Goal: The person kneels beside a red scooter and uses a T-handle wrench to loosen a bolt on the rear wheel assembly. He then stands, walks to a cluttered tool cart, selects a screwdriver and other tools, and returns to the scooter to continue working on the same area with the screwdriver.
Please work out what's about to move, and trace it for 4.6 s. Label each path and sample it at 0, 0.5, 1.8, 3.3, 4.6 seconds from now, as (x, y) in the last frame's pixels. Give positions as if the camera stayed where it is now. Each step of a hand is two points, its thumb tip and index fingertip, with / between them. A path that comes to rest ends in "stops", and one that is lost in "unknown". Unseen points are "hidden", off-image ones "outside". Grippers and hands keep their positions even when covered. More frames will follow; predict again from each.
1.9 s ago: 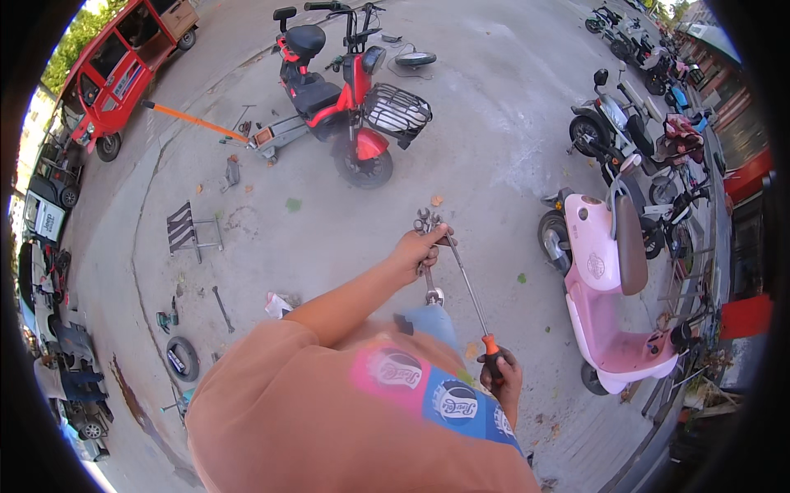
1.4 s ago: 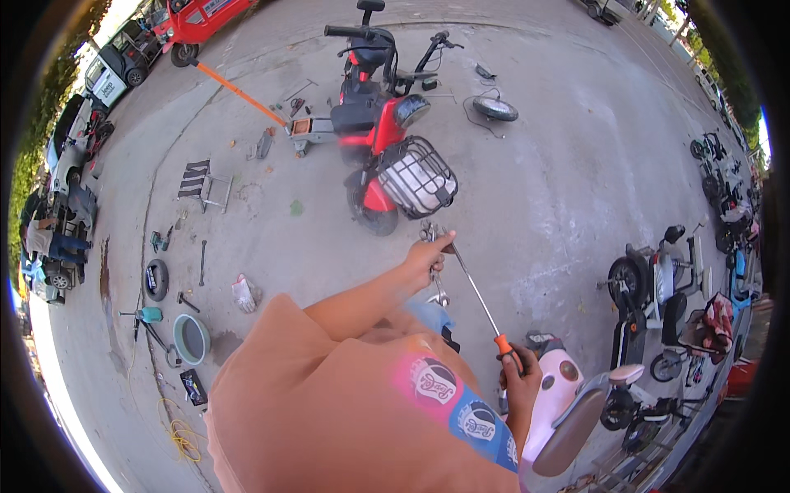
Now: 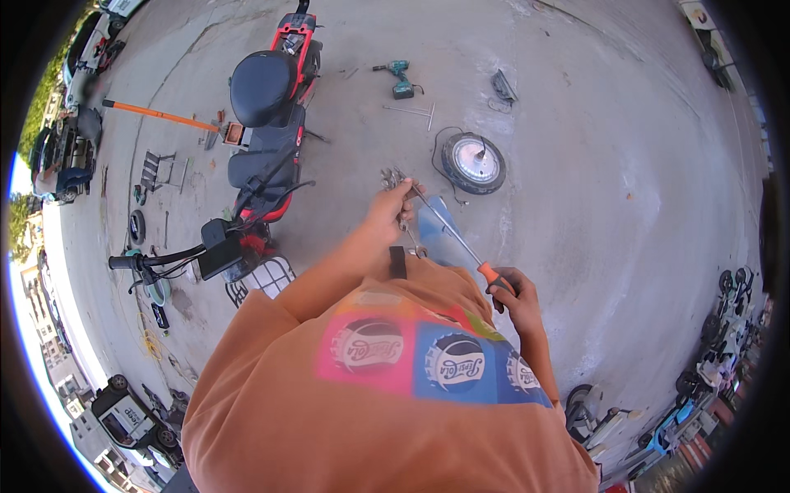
long screwdriver with orange and black handle: (463, 245) (426, 108) (354, 92) (341, 107) (343, 104)
bunch of steel combination wrenches: (401, 207) (370, 120) (387, 141) (380, 134) (380, 134)
left hand: (408, 178)/(414, 184) (362, 97)/(369, 98) (384, 142)/(381, 143) (329, 102)/(332, 105) (358, 109)/(355, 108)
right hand: (494, 292)/(493, 276) (462, 116)/(460, 106) (374, 92)/(371, 89) (359, 108)/(360, 111) (360, 97)/(363, 104)

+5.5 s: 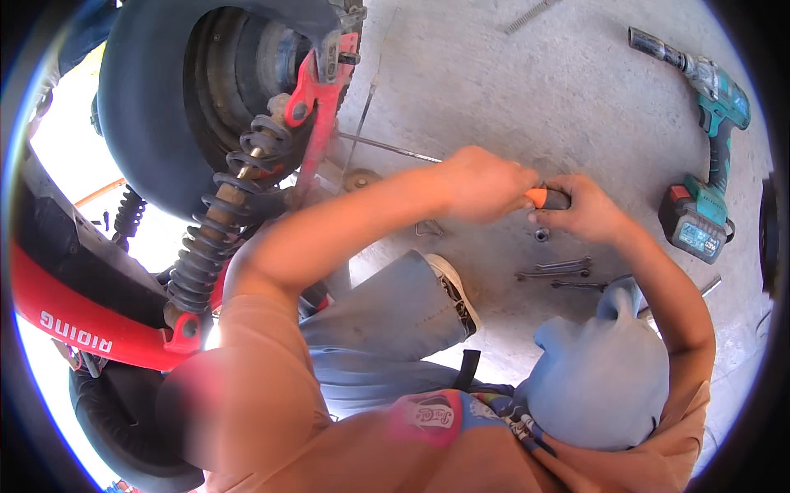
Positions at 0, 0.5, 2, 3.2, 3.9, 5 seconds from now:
left hand: (523, 206)/(520, 189) (522, 208)/(518, 191) (325, 152)/(298, 135) (380, 160)/(381, 151) (331, 144)/(312, 139) (470, 130)/(488, 160)
right hand: (534, 219)/(545, 213) (528, 221)/(538, 209) (527, 234)/(522, 224) (534, 209)/(527, 193) (532, 223)/(530, 213) (546, 222)/(540, 208)

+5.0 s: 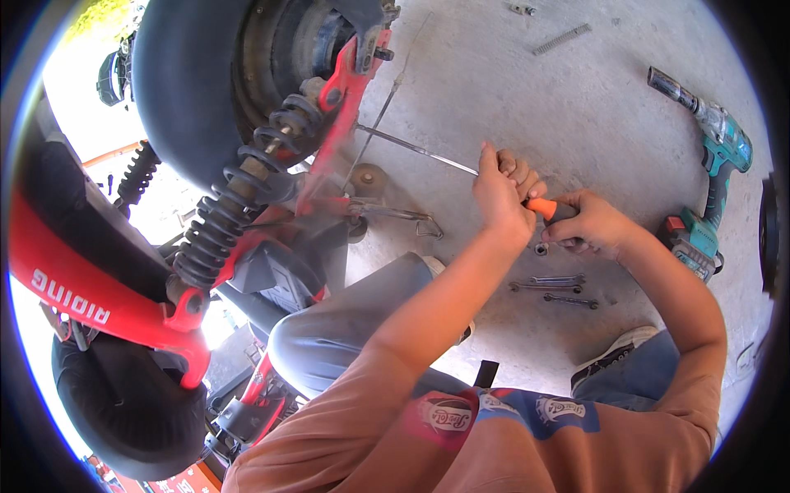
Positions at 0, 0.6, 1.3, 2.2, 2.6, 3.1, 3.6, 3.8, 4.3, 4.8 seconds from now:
left hand: (488, 143)/(502, 174) (501, 151)/(510, 183) (496, 147)/(516, 176) (494, 168)/(507, 184) (494, 154)/(504, 169) (492, 153)/(507, 177) (489, 156)/(503, 187) (493, 143)/(505, 178) (483, 155)/(500, 181) (480, 154)/(494, 182)
right hand: (549, 238)/(543, 225) (544, 241)/(542, 224) (551, 241)/(564, 235) (539, 240)/(538, 224) (546, 238)/(552, 229) (540, 238)/(545, 228) (534, 239)/(535, 226) (539, 230)/(541, 213) (540, 245)/(538, 239) (544, 237)/(538, 213)

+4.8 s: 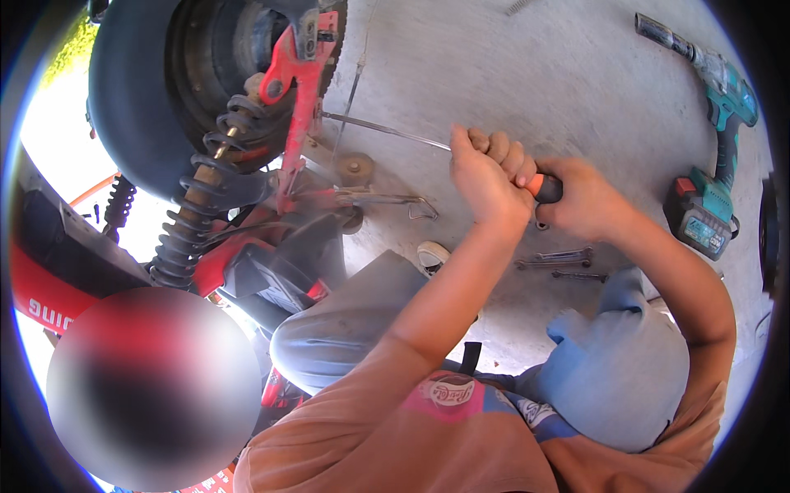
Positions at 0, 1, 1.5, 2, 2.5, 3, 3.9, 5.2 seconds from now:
long screwdriver with orange and black handle: (444, 148) (499, 122) (599, 158) (618, 144) (612, 156) stops
small steel combination wrench: (563, 254) (563, 254) (563, 254) (566, 246) (458, 210) (340, 137) (319, 173) (324, 142)
left hand: (460, 126)/(479, 155) (424, 132)/(447, 133) (527, 232)/(524, 220) (544, 245)/(539, 234) (442, 229)/(428, 207) (292, 124)/(288, 94) (302, 128)/(303, 105) (304, 136)/(302, 118)
right hand: (541, 210)/(533, 185) (559, 203)/(569, 183) (629, 257)/(628, 228) (643, 283)/(648, 266) (445, 191)/(469, 211) (333, 138)/(349, 153) (315, 143)/(319, 168) (320, 141)/(323, 144)

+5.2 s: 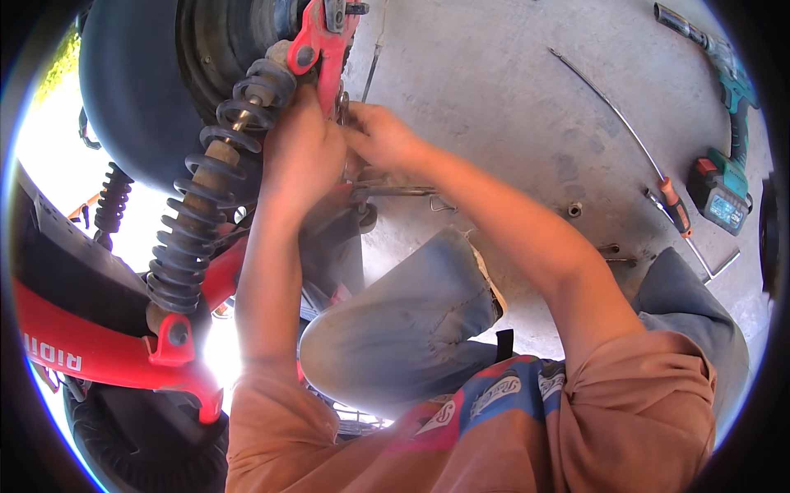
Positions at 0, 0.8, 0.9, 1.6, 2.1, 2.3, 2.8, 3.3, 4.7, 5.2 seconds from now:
small steel combination wrench: (344, 129) (343, 117) (343, 117) (342, 115) (346, 113) (344, 110) (372, 58) (349, 119) (342, 112) (340, 108)
left hand: (321, 123)/(317, 105) (335, 121)/(315, 105) (335, 121)/(315, 105) (332, 115)/(315, 102) (340, 116)/(316, 98) (337, 113)/(314, 97) (340, 120)/(320, 95) (342, 118)/(316, 100) (353, 108)/(319, 100) (356, 106)/(318, 100)
right hand: (336, 131)/(338, 135) (336, 151)/(333, 124) (336, 151)/(333, 125) (320, 126)/(328, 115) (330, 116)/(333, 126) (325, 120)/(327, 121) (365, 64)/(377, 63) (357, 119)/(351, 140) (351, 106)/(343, 124) (350, 104)/(339, 125)

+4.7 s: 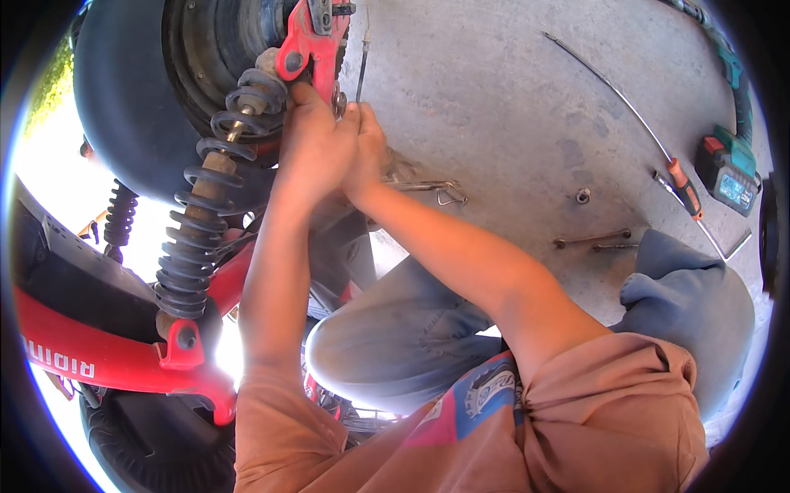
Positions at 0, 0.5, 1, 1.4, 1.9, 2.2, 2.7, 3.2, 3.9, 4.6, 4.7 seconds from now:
small steel combination wrench: (341, 111) (339, 107) (343, 106) (339, 109) (337, 107) (340, 103) (338, 108) hidden hidden (345, 137) (344, 140)
left hand: (351, 106)/(317, 100) (353, 103)/(316, 100) (345, 108)/(316, 99) (331, 122)/(316, 103) (328, 122)/(316, 104) (330, 118)/(319, 100) (348, 105)/(312, 79) (343, 103)/(309, 106) (346, 102)/(318, 106) (352, 111)/(317, 103) (351, 115)/(320, 110)
right hand: (350, 104)/(344, 122) (349, 102)/(340, 123) (352, 107)/(342, 124) (347, 112)/(345, 129) (345, 107)/(342, 125) (348, 101)/(345, 116) (343, 107)/(339, 129) (338, 118)/(331, 134) (344, 115)/(340, 127) (361, 112)/(349, 140) (358, 120)/(342, 147)

